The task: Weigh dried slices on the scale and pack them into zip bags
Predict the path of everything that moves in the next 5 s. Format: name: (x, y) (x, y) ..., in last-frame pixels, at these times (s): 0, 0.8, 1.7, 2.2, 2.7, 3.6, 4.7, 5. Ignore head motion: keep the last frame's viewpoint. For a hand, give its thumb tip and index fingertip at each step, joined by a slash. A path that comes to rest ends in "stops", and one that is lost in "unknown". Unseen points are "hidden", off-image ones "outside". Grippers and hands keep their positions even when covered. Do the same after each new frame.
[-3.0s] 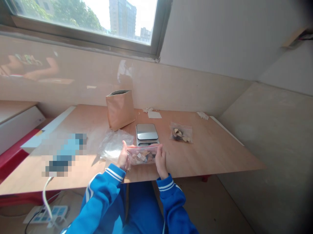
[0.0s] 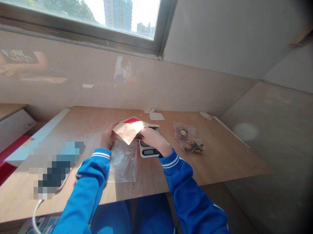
brown paper pouch with red label: (132, 129) (126, 118) (128, 121) (133, 126) (128, 125) (125, 116) (116, 112) (118, 112)
left hand: (116, 131)/(119, 123) (111, 132)/(113, 123) (112, 129)/(114, 121) (112, 129)/(115, 120) (111, 127)/(113, 120) (109, 130)/(110, 122) (110, 127)/(107, 125) (110, 127)/(108, 125)
right hand: (140, 133)/(132, 134) (151, 132)/(146, 131) (144, 121)/(135, 124) unknown

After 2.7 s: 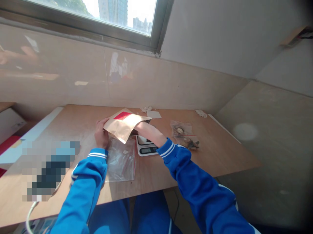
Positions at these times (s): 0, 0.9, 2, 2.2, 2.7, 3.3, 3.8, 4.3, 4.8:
brown paper pouch with red label: (125, 124) (122, 115) (114, 110) (116, 110) (115, 109) (116, 110) (116, 111) (126, 119) (126, 121)
left hand: (108, 126)/(110, 119) (105, 130)/(107, 121) (106, 126)/(104, 124) (106, 126)/(104, 124) (106, 126)/(104, 125) (106, 127)/(104, 126) (105, 128)/(103, 123) (107, 127)/(106, 119) (106, 126)/(105, 120)
right hand: (131, 126)/(123, 123) (144, 118)/(146, 113) (152, 125)/(154, 124) (150, 125)/(151, 128) (146, 133)/(142, 130) (157, 131)/(155, 131) (159, 136)/(156, 133) (148, 123)/(140, 121) (133, 132)/(124, 135)

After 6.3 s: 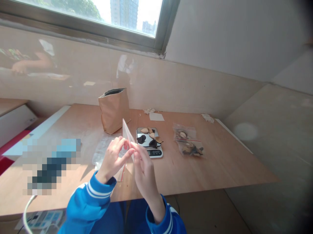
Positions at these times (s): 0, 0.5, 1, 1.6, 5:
clear zip bag with red seal: (127, 142) (119, 136) (126, 141) (126, 141) (123, 136)
bunch of dark and tan dried slices: (148, 137) (148, 137) (149, 136) (148, 136) (119, 136)
left hand: (132, 147)/(128, 151) (120, 131)/(117, 141) (130, 133)/(127, 141) (126, 134)/(130, 130) unknown
right hand: (137, 153)/(131, 145) (161, 137)/(157, 135) (153, 141)/(158, 137) (156, 139)/(155, 139) (130, 137)/(135, 127)

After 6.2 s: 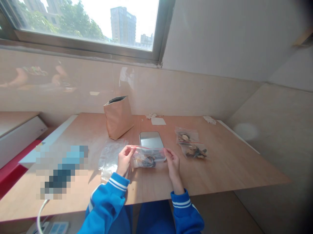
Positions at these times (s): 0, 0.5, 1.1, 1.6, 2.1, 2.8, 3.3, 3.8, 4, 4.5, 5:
clear zip bag with red seal: (148, 158) (152, 160) (149, 163) (148, 161) (148, 162) (148, 164) (147, 164) (147, 166) (147, 167) stops
bunch of dark and tan dried slices: (145, 161) (150, 165) (150, 166) (147, 164) (147, 165) (148, 167) (147, 168) (147, 169) (147, 170) stops
left hand: (136, 148)/(137, 148) (142, 155)/(140, 150) (139, 155)/(137, 153) (134, 152)/(133, 152) (134, 152)/(133, 153) (137, 153)/(136, 153) (137, 154)/(135, 153) (140, 157)/(138, 156) (139, 157)/(137, 156) (141, 161)/(139, 158) (141, 160)/(138, 160)
right hand: (165, 150)/(163, 149) (166, 146)/(164, 149) (160, 151)/(157, 152) (165, 152)/(160, 150) (166, 153)/(161, 152) (162, 154)/(160, 154) (161, 154)/(160, 154) (157, 156)/(155, 155) (157, 156)/(155, 155) (157, 159)/(153, 156) (153, 159)/(151, 160)

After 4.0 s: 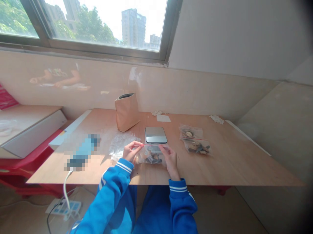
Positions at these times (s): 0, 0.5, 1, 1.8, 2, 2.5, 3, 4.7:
clear zip bag with red seal: (151, 155) (151, 156) (151, 156) (149, 155) (149, 154) (149, 153) (151, 153) (200, 152)
bunch of dark and tan dried slices: (151, 157) (151, 159) (151, 159) (149, 158) (149, 156) (149, 155) (151, 156) (199, 153)
left hand: (144, 146)/(143, 146) (146, 148)/(144, 147) (145, 148)/(143, 148) (148, 149)/(146, 150) (148, 148)/(147, 149) (150, 149)/(150, 148) (151, 149)/(150, 149) (125, 129)/(121, 128)
right hand: (160, 147)/(159, 146) (160, 148)/(156, 147) (156, 148)/(155, 149) (153, 150)/(154, 154) (154, 149)/(153, 152) (155, 147)/(154, 149) (152, 148)/(152, 148) (194, 150)/(202, 146)

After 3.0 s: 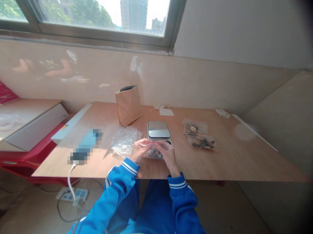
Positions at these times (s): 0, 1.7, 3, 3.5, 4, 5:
brown paper pouch with red label: (128, 105) (128, 107) (136, 124) (136, 126) (136, 123) (134, 118)
clear zip bag with red seal: (155, 150) (205, 149) (202, 141) stops
bunch of dark and tan dried slices: (155, 153) (204, 150) (201, 144) stops
left hand: (154, 145)/(153, 145) (127, 124)/(122, 123) (116, 120)/(115, 115) (117, 120)/(117, 115) (118, 122)/(118, 114) (120, 124)/(120, 118)
right hand: (155, 145)/(155, 144) (198, 145)/(207, 142) (139, 137)/(133, 134) unknown

